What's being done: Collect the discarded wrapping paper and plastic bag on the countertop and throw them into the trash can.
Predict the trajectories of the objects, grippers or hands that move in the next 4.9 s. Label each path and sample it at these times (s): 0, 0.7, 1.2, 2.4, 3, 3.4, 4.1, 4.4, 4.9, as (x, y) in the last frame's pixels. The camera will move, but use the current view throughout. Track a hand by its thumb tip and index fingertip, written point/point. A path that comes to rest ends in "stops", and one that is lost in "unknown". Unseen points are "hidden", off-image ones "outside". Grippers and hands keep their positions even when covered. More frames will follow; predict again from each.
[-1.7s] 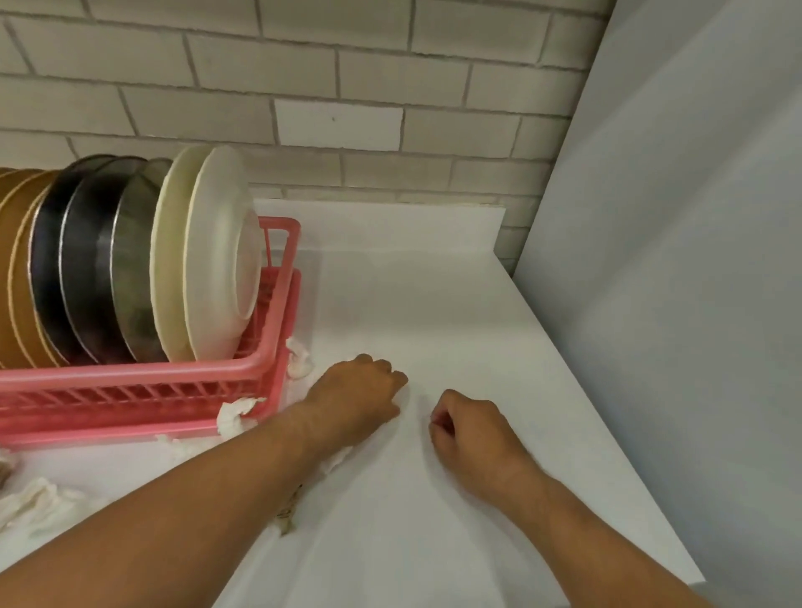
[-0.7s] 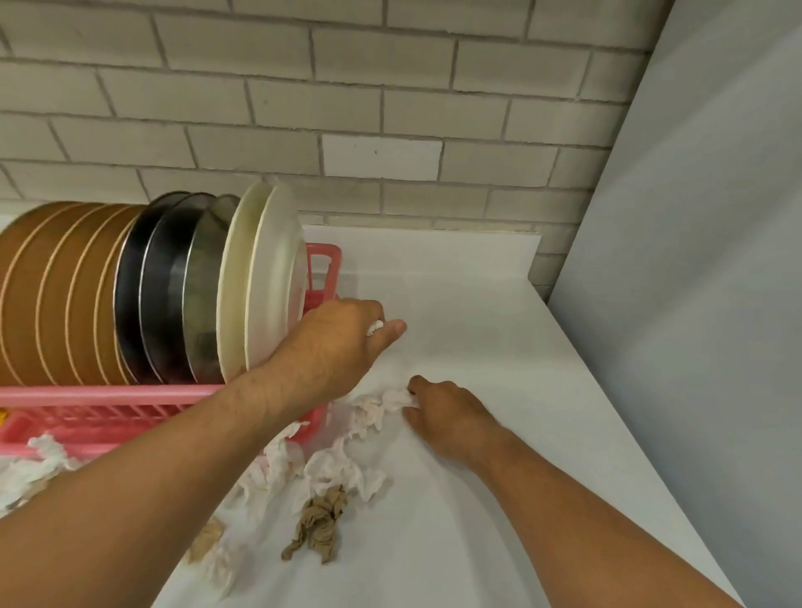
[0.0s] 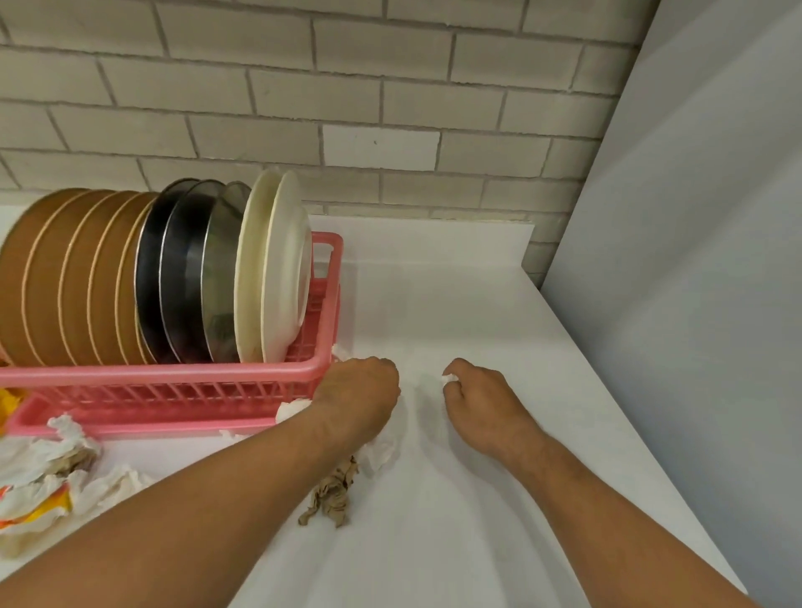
crumpled white tissue: (449, 379) (455, 430) hidden hidden outside hidden hidden hidden hidden
left hand: (389, 383)/(379, 379) (401, 386)/(403, 375) (235, 428)/(240, 463) outside outside outside outside outside (62, 592)/(146, 524)
right hand: (451, 377)/(443, 389) (424, 409)/(453, 447) (285, 465)/(312, 553) outside outside outside outside outside (264, 592)/(309, 556)

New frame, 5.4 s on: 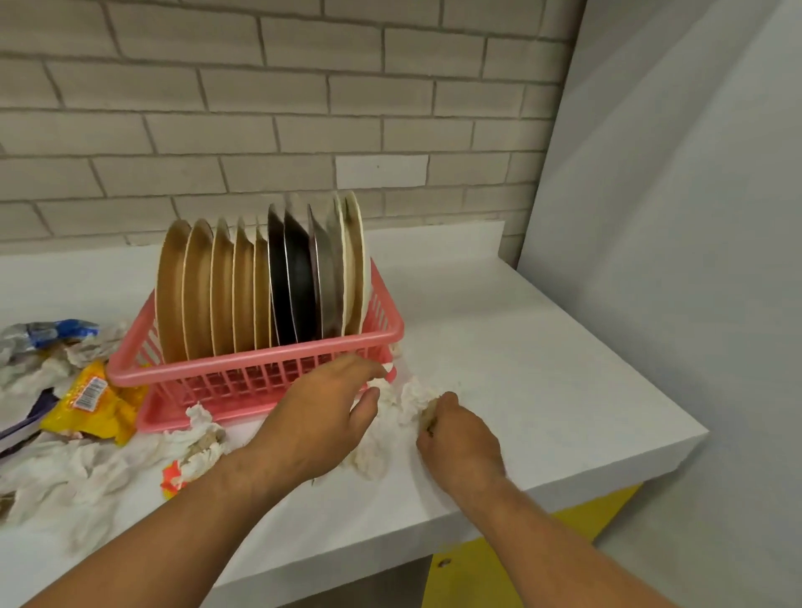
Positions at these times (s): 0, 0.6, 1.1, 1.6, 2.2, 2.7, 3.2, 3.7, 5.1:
small white tissue scrap: hidden (400, 342) (400, 342) (405, 364) (413, 397) hidden hidden hidden hidden
left hand: (379, 389)/(390, 368) (447, 397)/(434, 392) (426, 372)/(425, 375) (415, 389)/(384, 414) (288, 379)/(273, 421) (218, 482)/(179, 544) outside outside outside
right hand: (433, 419)/(436, 414) (495, 418)/(513, 427) (411, 343)/(404, 333) (409, 360)/(417, 361) (414, 406)/(397, 409) (309, 468)/(339, 544) outside outside outside

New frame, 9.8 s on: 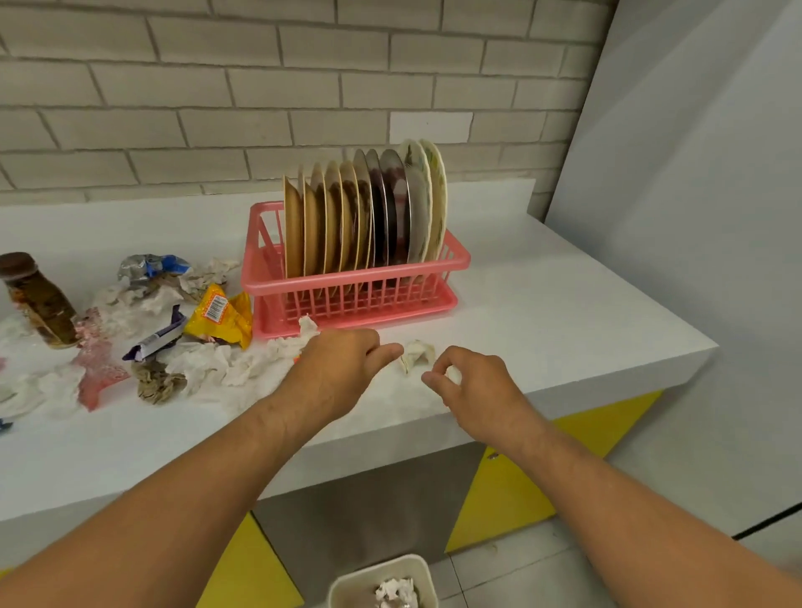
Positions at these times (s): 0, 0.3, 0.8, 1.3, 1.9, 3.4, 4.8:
stained folded tissue: (417, 356) (417, 356) (417, 356) (417, 356) (417, 356) (417, 356) (458, 360)
left hand: (401, 341)/(377, 365) (421, 429)/(380, 471) (375, 556)/(343, 592) outside (388, 601)/(391, 597) (429, 448)/(423, 444) (369, 350)/(380, 346)
right hand: (424, 371)/(433, 382) (453, 436)/(468, 478) (419, 570)/(432, 597) (402, 599)/outside (403, 601)/(401, 591) (455, 443)/(454, 431) (438, 358)/(451, 362)

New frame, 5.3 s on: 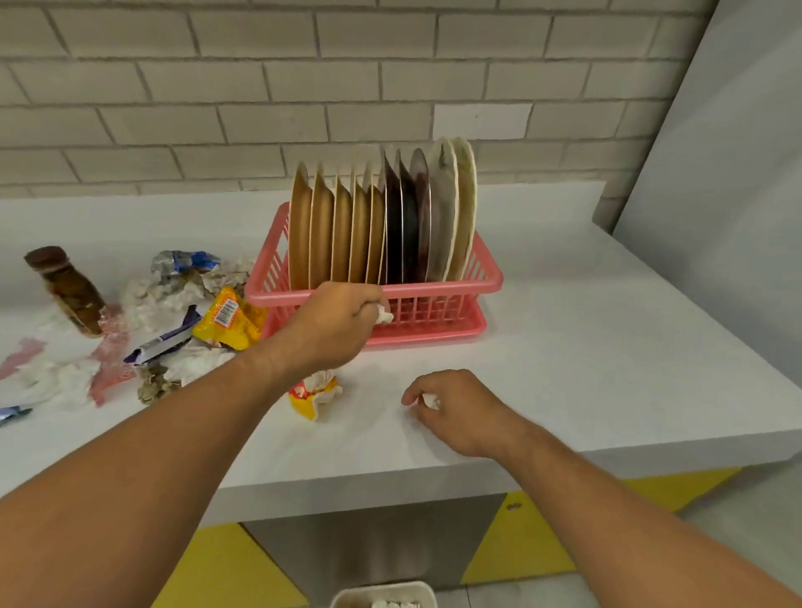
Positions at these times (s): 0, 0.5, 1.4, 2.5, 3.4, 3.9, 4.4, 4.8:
stained folded tissue: (430, 401) (403, 392) (345, 371) outside hidden hidden hidden hidden
small crumpled white tissue: (381, 315) (340, 326) (255, 351) outside hidden hidden hidden hidden
left hand: (374, 298)/(387, 322) (299, 338)/(306, 336) (285, 348)/(243, 391) outside outside outside outside/(387, 589) outside/(353, 521)
right hand: (409, 407)/(400, 404) (289, 388)/(339, 377) (342, 375)/(345, 371) outside outside outside outside/(422, 587) outside/(418, 533)

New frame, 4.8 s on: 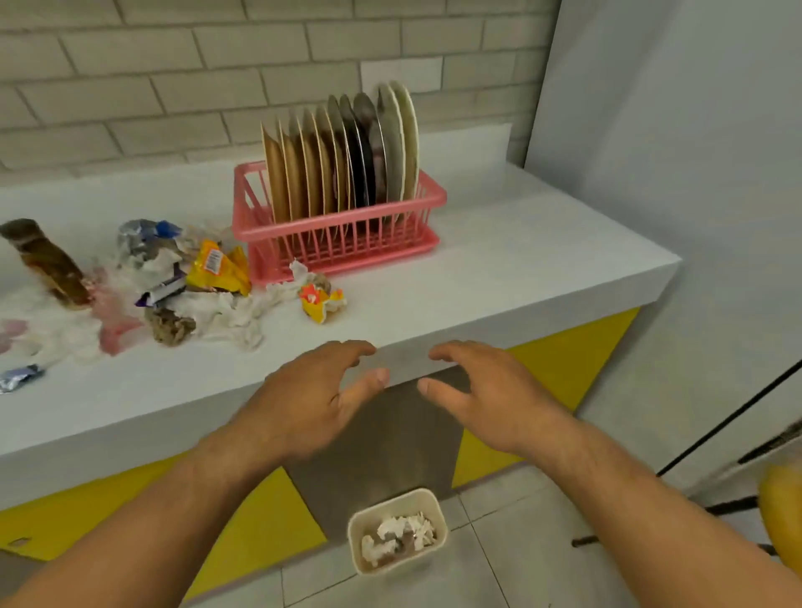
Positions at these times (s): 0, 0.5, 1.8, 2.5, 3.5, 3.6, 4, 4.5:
yellow and red paper wrapper: (321, 301) (321, 301) (362, 316) (335, 290) (315, 292) (315, 292) (352, 329) hidden
thin white tissue strip: (297, 275) (297, 275) (297, 275) (297, 275) (297, 285) (300, 286) (334, 322) (437, 462)
left hand: (384, 373)/(381, 345) (274, 325)/(286, 305) (319, 291)/(338, 280) (245, 251)/(256, 266) (234, 259)/(207, 285) (241, 260)/(216, 287) (282, 296)/(272, 315) (372, 449)/(347, 475)
right hand: (420, 380)/(425, 349) (337, 333)/(350, 320) (348, 317)/(354, 294) (320, 286)/(323, 289) (287, 287)/(303, 304) (287, 286)/(303, 302) (324, 322)/(317, 324) (420, 457)/(441, 480)

